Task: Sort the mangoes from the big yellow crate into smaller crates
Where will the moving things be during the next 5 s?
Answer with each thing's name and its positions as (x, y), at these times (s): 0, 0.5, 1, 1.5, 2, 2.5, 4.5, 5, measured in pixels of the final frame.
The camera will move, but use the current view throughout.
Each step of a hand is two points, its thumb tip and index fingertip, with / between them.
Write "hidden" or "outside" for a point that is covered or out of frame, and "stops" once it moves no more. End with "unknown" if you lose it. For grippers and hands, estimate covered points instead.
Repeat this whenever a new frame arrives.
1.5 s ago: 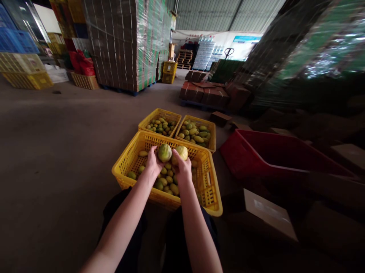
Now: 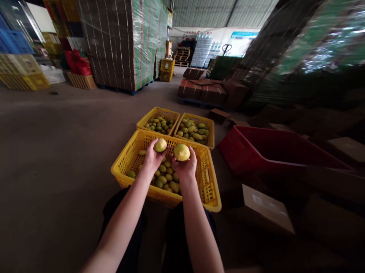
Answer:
small green mango: (160, 145) (161, 146) (157, 151) (158, 166) (156, 151) (156, 150) (150, 149) (150, 149)
large yellow mango: (181, 152) (181, 154) (180, 158) (183, 173) (178, 156) (180, 158) hidden (176, 158)
left hand: (157, 138)/(159, 140) (157, 139)/(162, 140) (154, 136)/(162, 140) (159, 148)/(165, 150) (153, 140)/(158, 142) (152, 146)/(155, 140) (144, 146)/(148, 142) (142, 146)/(148, 143)
right hand: (188, 147)/(182, 147) (185, 148)/(179, 148) (187, 149)/(179, 144) (190, 156)/(180, 161) (185, 145)/(178, 146) (186, 152)/(183, 152) unknown

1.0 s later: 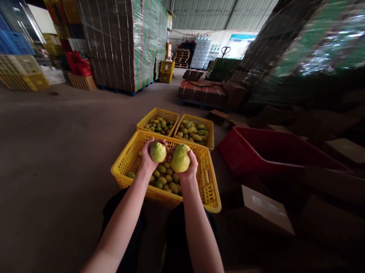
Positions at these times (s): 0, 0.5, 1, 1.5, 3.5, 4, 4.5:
small green mango: (158, 152) (158, 167) (156, 151) (157, 151) (150, 150) (150, 150) (155, 148)
large yellow mango: (180, 159) (183, 174) (178, 157) (180, 159) hidden (176, 159) (177, 156)
left hand: (154, 137)/(163, 141) (159, 149)/(165, 150) (154, 140)/(159, 143) (153, 147)/(155, 141) (144, 147)/(149, 143) (143, 147)/(148, 144) (149, 139)/(155, 141)
right hand: (187, 150)/(180, 145) (190, 157)/(180, 161) (185, 146)/(178, 147) (186, 152)/(184, 153) unknown

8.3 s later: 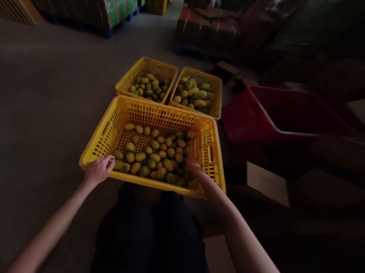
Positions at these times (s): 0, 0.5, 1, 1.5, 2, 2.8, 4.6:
small yellow mango: hidden hidden hidden (209, 146) (198, 143) (128, 143) (118, 139)
large green mango: hidden hidden hidden (207, 118) (235, 112) (171, 141) (154, 137)
left hand: (113, 161)/(114, 160) (112, 161)/(113, 164) (112, 162)/(113, 165) (137, 152)/(138, 140) (218, 150)/(200, 138) (116, 120)/(115, 120) (106, 125)/(109, 128)

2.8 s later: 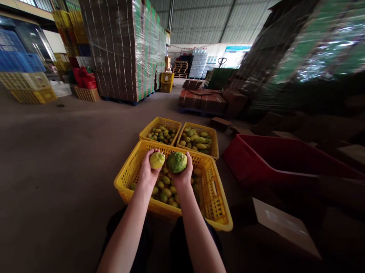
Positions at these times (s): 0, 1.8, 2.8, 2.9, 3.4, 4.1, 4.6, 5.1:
small yellow mango: (157, 160) (150, 160) (153, 161) (155, 162) (154, 161) (154, 158) (157, 162) (160, 167)
large green mango: (177, 162) (168, 160) (178, 160) (179, 160) (175, 161) (176, 162) (178, 160) (183, 168)
left hand: (153, 150)/(154, 149) (145, 153)/(147, 154) (149, 154)/(155, 152) (152, 157)/(156, 153) (149, 157)/(155, 155) (150, 149)/(156, 150) (152, 148)/(158, 153) (159, 153)/(164, 159)
right hand: (185, 152)/(177, 154) (173, 150)/(172, 151) (190, 151)/(179, 154) (190, 151)/(181, 155) (180, 153)/(175, 155) (182, 153)/(176, 155) (185, 153)/(180, 153) (194, 157)/(182, 157)

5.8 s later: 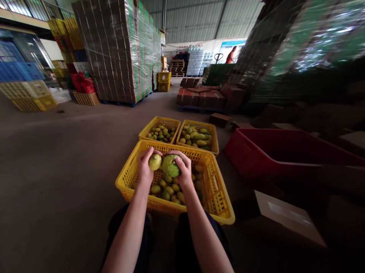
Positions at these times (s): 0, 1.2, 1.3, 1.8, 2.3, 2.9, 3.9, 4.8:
small yellow mango: (155, 162) (148, 157) (148, 157) (150, 157) (148, 157) (148, 156) (157, 159) (151, 154)
large green mango: (172, 165) (168, 155) (170, 155) (171, 155) (172, 154) (175, 159) (183, 165) (170, 159)
left hand: (153, 146)/(158, 153) (143, 153)/(146, 150) (144, 153)/(146, 151) (145, 152)/(151, 150) (143, 151)/(149, 151) (143, 150)/(143, 144) (152, 152)/(157, 151) (146, 150)/(152, 147)
right hand: (175, 157)/(168, 155) (177, 151)/(172, 149) (176, 152)/(171, 150) (178, 151)/(165, 152) (179, 152)/(171, 149) (182, 151)/(179, 149) (186, 153)/(184, 154) (172, 155)/(170, 152)

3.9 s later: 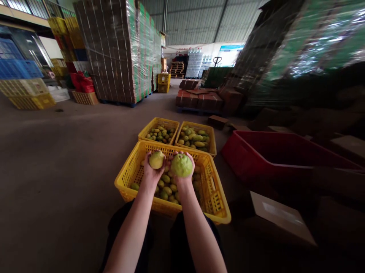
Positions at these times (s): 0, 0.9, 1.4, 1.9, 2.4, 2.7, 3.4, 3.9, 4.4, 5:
small yellow mango: (157, 159) (151, 154) (146, 158) (145, 154) (154, 155) (156, 156) (153, 155) (149, 159) (143, 187) (161, 130)
large green mango: (182, 165) (170, 159) (174, 157) (175, 156) (175, 156) (175, 157) (173, 161) (175, 164) (184, 160) (187, 164)
left hand: (152, 152)/(157, 151) (146, 150)/(152, 147) (144, 155)/(147, 150) (140, 146)/(143, 147) (149, 148)/(158, 150) (152, 147)/(159, 150) (147, 146)/(155, 146) (143, 146)/(150, 151) (147, 176)/(149, 184) (149, 130)/(149, 132)
right hand: (185, 153)/(183, 154) (171, 156)/(170, 152) (181, 152)/(172, 150) (176, 153)/(175, 147) (176, 153)/(173, 149) (179, 151)/(176, 152) (181, 147)/(174, 151) (186, 152)/(176, 155) (192, 153)/(188, 154) (194, 155)/(191, 157)

